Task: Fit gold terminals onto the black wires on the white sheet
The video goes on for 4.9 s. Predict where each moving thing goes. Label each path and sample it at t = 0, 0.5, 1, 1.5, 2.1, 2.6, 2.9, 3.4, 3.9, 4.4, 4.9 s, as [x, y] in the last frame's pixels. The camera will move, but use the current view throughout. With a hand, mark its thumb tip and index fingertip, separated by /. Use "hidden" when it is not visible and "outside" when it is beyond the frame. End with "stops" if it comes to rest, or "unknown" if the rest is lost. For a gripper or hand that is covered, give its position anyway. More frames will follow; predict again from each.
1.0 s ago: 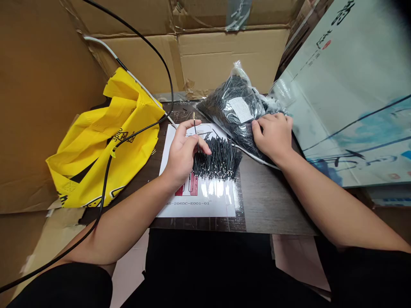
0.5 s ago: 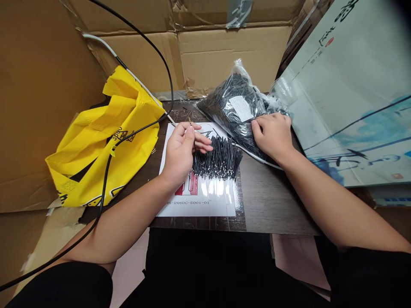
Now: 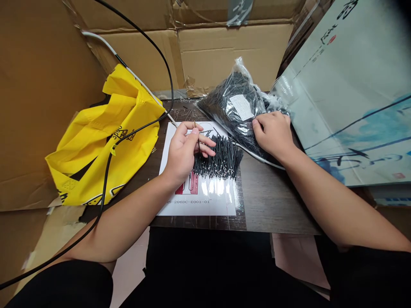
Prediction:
black wire with gold terminal: [196, 130] [199, 133] [206, 134] [220, 148] [222, 151] [223, 152] [225, 154] [226, 153] [223, 149] [220, 135] hidden
left hand: [199, 127]/[199, 131] [201, 131]/[203, 134] [204, 132]/[209, 138] [220, 151]/[222, 150] [221, 153]/[224, 153] [221, 156]/[224, 154] [223, 158]/[224, 154] [223, 157]/[223, 154] [223, 154]/[222, 152] [183, 125]/[202, 131] [234, 207]/[215, 200]
right hand: [255, 122]/[254, 131] [260, 118]/[255, 120] [272, 110]/[277, 99] [234, 150]/[227, 148] [231, 155]/[224, 152] [226, 157]/[226, 154] [224, 159]/[231, 156] [228, 155]/[227, 155] [228, 153]/[226, 153] [222, 132]/[227, 136] [208, 130]/[209, 128]

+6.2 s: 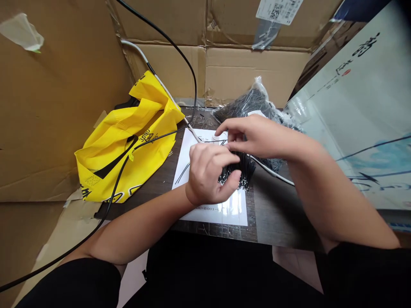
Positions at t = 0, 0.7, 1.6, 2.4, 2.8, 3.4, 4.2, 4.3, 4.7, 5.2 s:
black wire with gold terminal: hidden [231, 141] [225, 141] [234, 149] [238, 152] [243, 164] stops
left hand: [237, 173]/[236, 159] [230, 150]/[231, 145] [226, 146]/[226, 147] [234, 151]/[236, 153] [238, 157]/[238, 157] [240, 169]/[245, 164] stops
right hand: [226, 147]/[216, 140] [264, 122]/[273, 127] [273, 139]/[272, 139] [280, 132]/[277, 137] [283, 129]/[284, 132] [249, 170]/[246, 166] [249, 170]/[245, 167] [249, 171]/[245, 166] [249, 171]/[247, 166] [249, 170]/[248, 165]

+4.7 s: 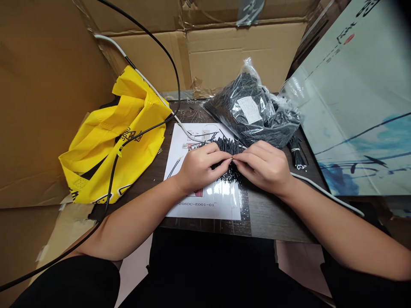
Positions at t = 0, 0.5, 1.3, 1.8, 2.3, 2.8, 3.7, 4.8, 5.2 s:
left hand: [228, 163]/[232, 158] [228, 163]/[232, 157] [229, 165]/[236, 158] [227, 164]/[237, 157] [230, 166]/[234, 159] [231, 166]/[235, 157] [196, 155]/[195, 173] [236, 230]/[218, 214] [238, 221]/[220, 213]
right hand: [238, 164]/[234, 159] [237, 163]/[235, 157] [236, 166]/[238, 162] [236, 162]/[237, 165] [239, 165]/[237, 160] [239, 163]/[236, 162] [217, 133]/[231, 126] [171, 160]/[174, 163] [172, 162]/[173, 163]

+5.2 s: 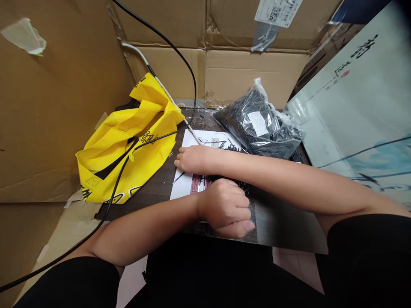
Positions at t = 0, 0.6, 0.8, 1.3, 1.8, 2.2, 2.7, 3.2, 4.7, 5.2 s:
black wire with gold terminal: hidden hidden [193, 145] [239, 147] [238, 152] [243, 163] [245, 168] [249, 173] [247, 169] [247, 167]
left hand: [253, 226]/[233, 218] [250, 219]/[231, 210] [238, 186]/[232, 183] [232, 155]/[236, 150] [232, 158]/[239, 155] [241, 167]/[244, 164] [243, 172]/[247, 167] [245, 177]/[249, 172] [241, 173]/[245, 168] [242, 172]/[245, 167]
right hand: [184, 166]/[183, 167] [191, 154]/[189, 158] [209, 138]/[205, 140] [249, 144]/[243, 137] [272, 139]/[270, 141] [272, 140]/[270, 140] [275, 140]/[274, 143] [288, 131]/[281, 131] [255, 176]/[249, 171] [252, 172]/[250, 167]

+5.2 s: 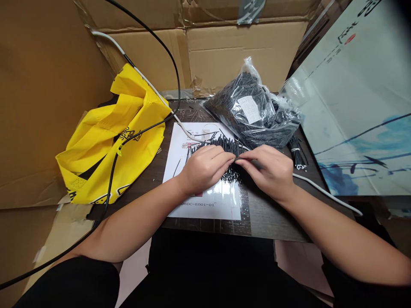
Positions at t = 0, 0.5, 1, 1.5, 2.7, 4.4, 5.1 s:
black wire with gold terminal: [236, 158] [235, 158] [238, 158] [235, 134] hidden hidden hidden
left hand: [230, 163]/[234, 158] [232, 163]/[234, 159] [233, 164]/[236, 159] [194, 134]/[204, 125] [238, 215]/[223, 203] [212, 148]/[217, 152] [212, 146]/[213, 146]
right hand: [241, 163]/[238, 158] [237, 163]/[239, 162] [239, 162]/[239, 162] [232, 134]/[239, 137] [174, 152]/[176, 157] [267, 123]/[266, 128] [209, 129]/[215, 133]

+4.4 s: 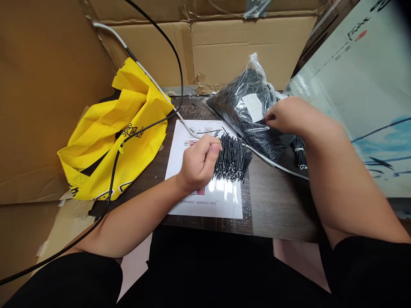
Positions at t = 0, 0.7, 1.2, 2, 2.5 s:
black wire with gold terminal: [220, 144] [216, 137] [217, 135] [216, 137] [213, 135]
left hand: [217, 147]/[222, 151] [217, 145]/[218, 145] [215, 143]/[219, 141] stops
right hand: [271, 123]/[269, 128] [215, 128]/[220, 132] [216, 125]/[219, 129] [218, 131]/[220, 135] [219, 130]/[218, 135]

